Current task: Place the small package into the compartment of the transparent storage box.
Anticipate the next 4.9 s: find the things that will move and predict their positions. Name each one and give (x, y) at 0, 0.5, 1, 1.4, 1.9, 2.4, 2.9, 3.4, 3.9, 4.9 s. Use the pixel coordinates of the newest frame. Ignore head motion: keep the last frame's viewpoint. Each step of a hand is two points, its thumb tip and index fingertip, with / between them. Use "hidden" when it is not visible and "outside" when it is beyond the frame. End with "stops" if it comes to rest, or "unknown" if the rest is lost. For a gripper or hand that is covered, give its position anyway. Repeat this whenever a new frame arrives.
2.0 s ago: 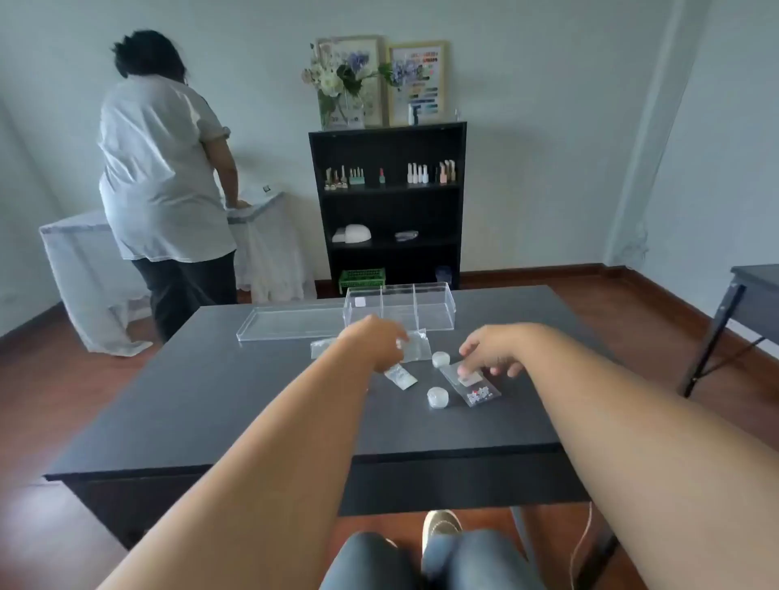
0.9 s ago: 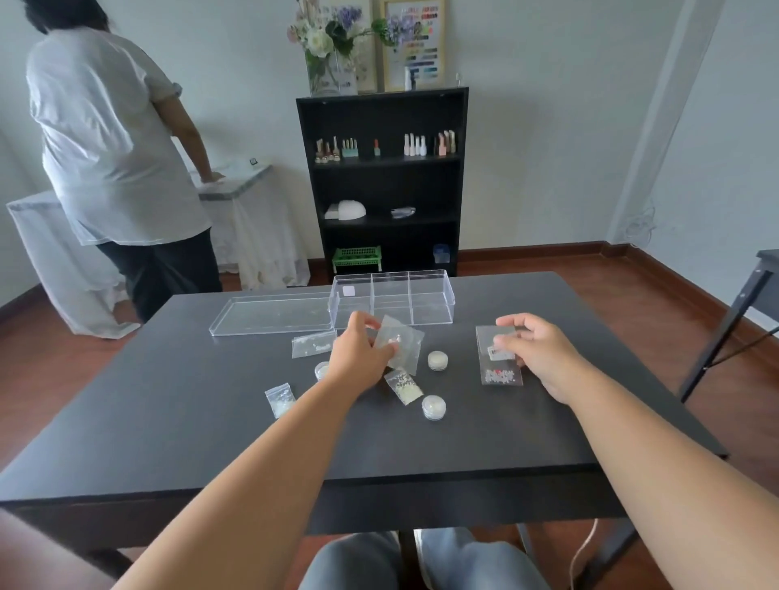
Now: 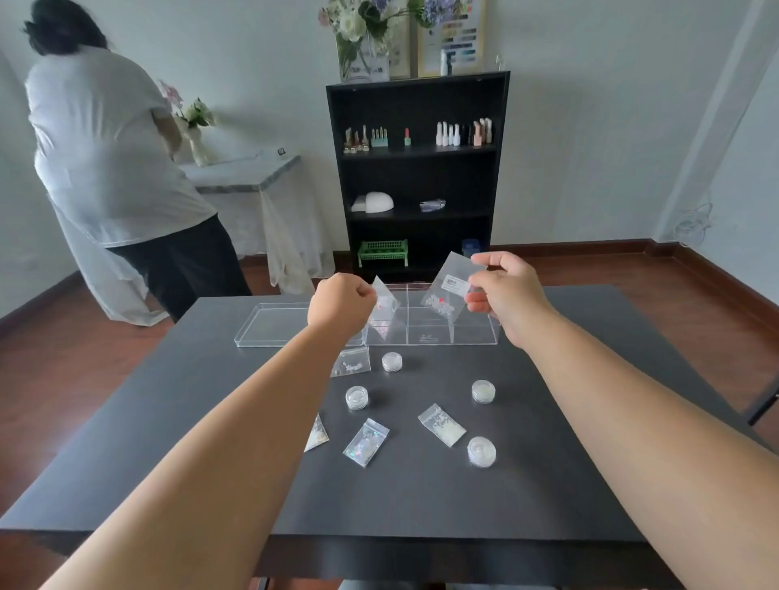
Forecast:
clear packet of colorful charms: (450, 287) (395, 281) (385, 310) (390, 322) (390, 322) hidden hidden hidden hidden hidden
clear packet of silver charms: (349, 361) (349, 361) (346, 361) (347, 364) (356, 304) (391, 317) (389, 324) stops
small zip bag of yellowish flakes: (442, 425) (442, 425) (442, 425) (442, 425) (442, 425) (442, 425) (442, 425) (436, 421) (442, 306) (432, 335)
small zip bag of white flakes: (315, 433) (315, 433) (315, 433) (315, 433) (315, 433) (315, 433) (315, 433) (311, 437) (313, 439) (419, 300)
left hand: (363, 296)/(368, 306) (362, 292)/(366, 294) (340, 359)/(342, 358) (350, 374)/(338, 346) (360, 306)/(351, 313) (385, 306)/(380, 299) (341, 342)/(337, 345) (329, 447)/(317, 419) (325, 439)/(319, 412) (426, 285)/(423, 281)
right hand: (478, 281)/(474, 261) (422, 265)/(416, 257) (403, 289)/(397, 284) (395, 288)/(397, 276) (464, 290)/(458, 281) (461, 298)/(456, 298) (444, 360)/(444, 363) (428, 442)/(438, 418) (432, 313)/(445, 308) (467, 299)/(464, 290)

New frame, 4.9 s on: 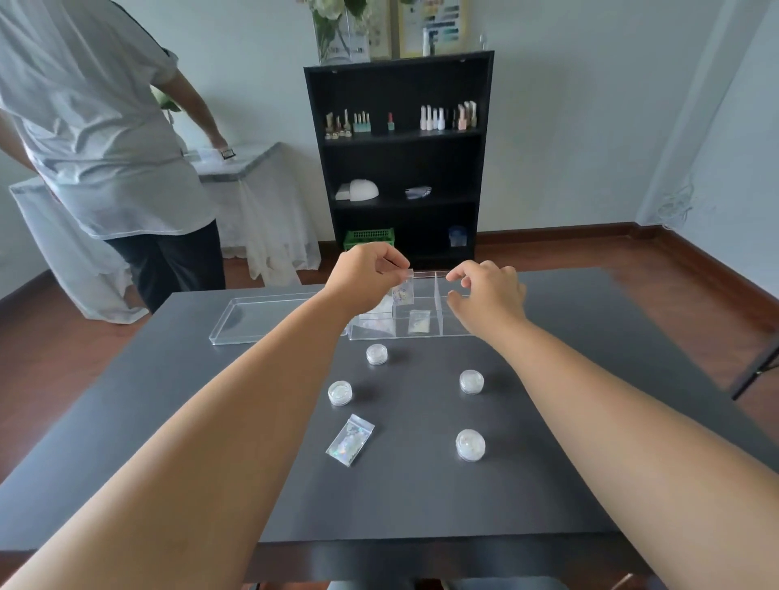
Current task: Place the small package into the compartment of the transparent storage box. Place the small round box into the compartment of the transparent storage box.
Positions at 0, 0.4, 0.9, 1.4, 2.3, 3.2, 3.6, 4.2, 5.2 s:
small zip bag of white flakes: (403, 288) (402, 310) (401, 316) (401, 316) hidden hidden hidden hidden hidden
small zip bag of iridescent flakes: (351, 439) (351, 439) (351, 439) (352, 438) (407, 283) (415, 323) stops
small round clear jar: (377, 353) (377, 353) (377, 353) (377, 353) (377, 353) (377, 353) (386, 361) (440, 283) (439, 288)
small round clear jar: (471, 381) (471, 381) (471, 381) (471, 381) (471, 381) (471, 381) (480, 373) (465, 289) (474, 327)
left hand: (410, 272)/(407, 268) (408, 285)/(414, 285) (376, 407)/(370, 396) (370, 440)/(373, 407) (398, 268)/(408, 266) (379, 364)/(381, 348) (394, 370)/(398, 363) (455, 283)/(452, 272) (445, 289)/(448, 273)
right hand: (454, 286)/(450, 276) (455, 291)/(448, 292) (454, 292)/(441, 283) (408, 297)/(409, 291) (448, 288)/(445, 265) (467, 361)/(453, 357) (470, 382)/(458, 372) (459, 289)/(455, 280) (471, 293)/(479, 313)

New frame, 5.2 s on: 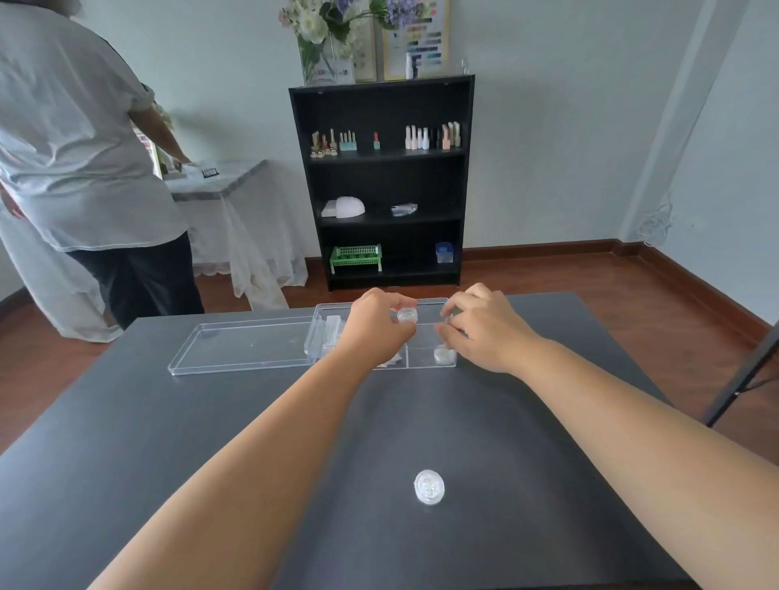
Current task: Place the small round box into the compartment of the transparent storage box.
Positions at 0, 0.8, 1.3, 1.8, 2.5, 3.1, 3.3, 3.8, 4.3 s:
small round clear jar: (407, 316) (415, 357) stops
small round clear jar: (296, 431) (296, 431) (296, 431) (294, 433) (413, 312) (415, 326) (416, 330) (417, 340) (417, 340)
small round clear jar: (428, 487) (428, 487) (428, 487) (428, 487) (469, 373) (469, 371) (468, 371) (457, 309) hidden
left hand: (412, 318)/(416, 301) (431, 330)/(426, 342) (378, 375)/(388, 364) (296, 454)/(314, 431) (418, 312)/(418, 297) (435, 342)/(429, 330) (427, 333)/(419, 329) (394, 328)/(383, 308) (392, 329)/(382, 311)
right hand: (436, 322)/(447, 342) (458, 322)/(445, 331) (452, 371)/(434, 376) (424, 537)/(404, 483) (458, 380)/(462, 372) (458, 375)/(465, 368) (458, 374)/(465, 368) (453, 318)/(449, 303) (436, 325)/(431, 324)

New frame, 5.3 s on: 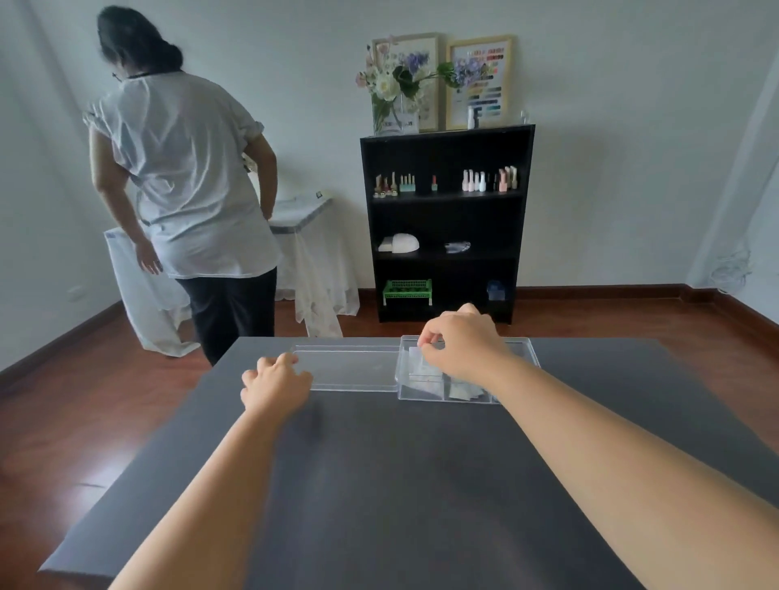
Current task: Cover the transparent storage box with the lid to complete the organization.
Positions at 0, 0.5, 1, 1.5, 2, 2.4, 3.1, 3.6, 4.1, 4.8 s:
transparent rectangular lid: (344, 367) (303, 387) (311, 433) (381, 407) (469, 379) (477, 342) (466, 348) (469, 357) stops
left hand: (303, 376)/(294, 361) (243, 421)/(247, 422) (229, 473)/(233, 474) (305, 405)/(308, 379) (408, 391)/(382, 348) (413, 354)/(395, 328) (412, 354)/(394, 332) (426, 376)/(400, 339) (419, 379)/(404, 355) (464, 391)/(453, 352)
right hand: (424, 338)/(419, 346) (370, 406)/(354, 398) (376, 437)/(370, 408) (453, 404)/(459, 398) (550, 387)/(557, 379) (513, 387)/(565, 337) (510, 358)/(542, 329) (514, 365)/(539, 340) (516, 376)/(542, 348) (499, 387)/(495, 364)

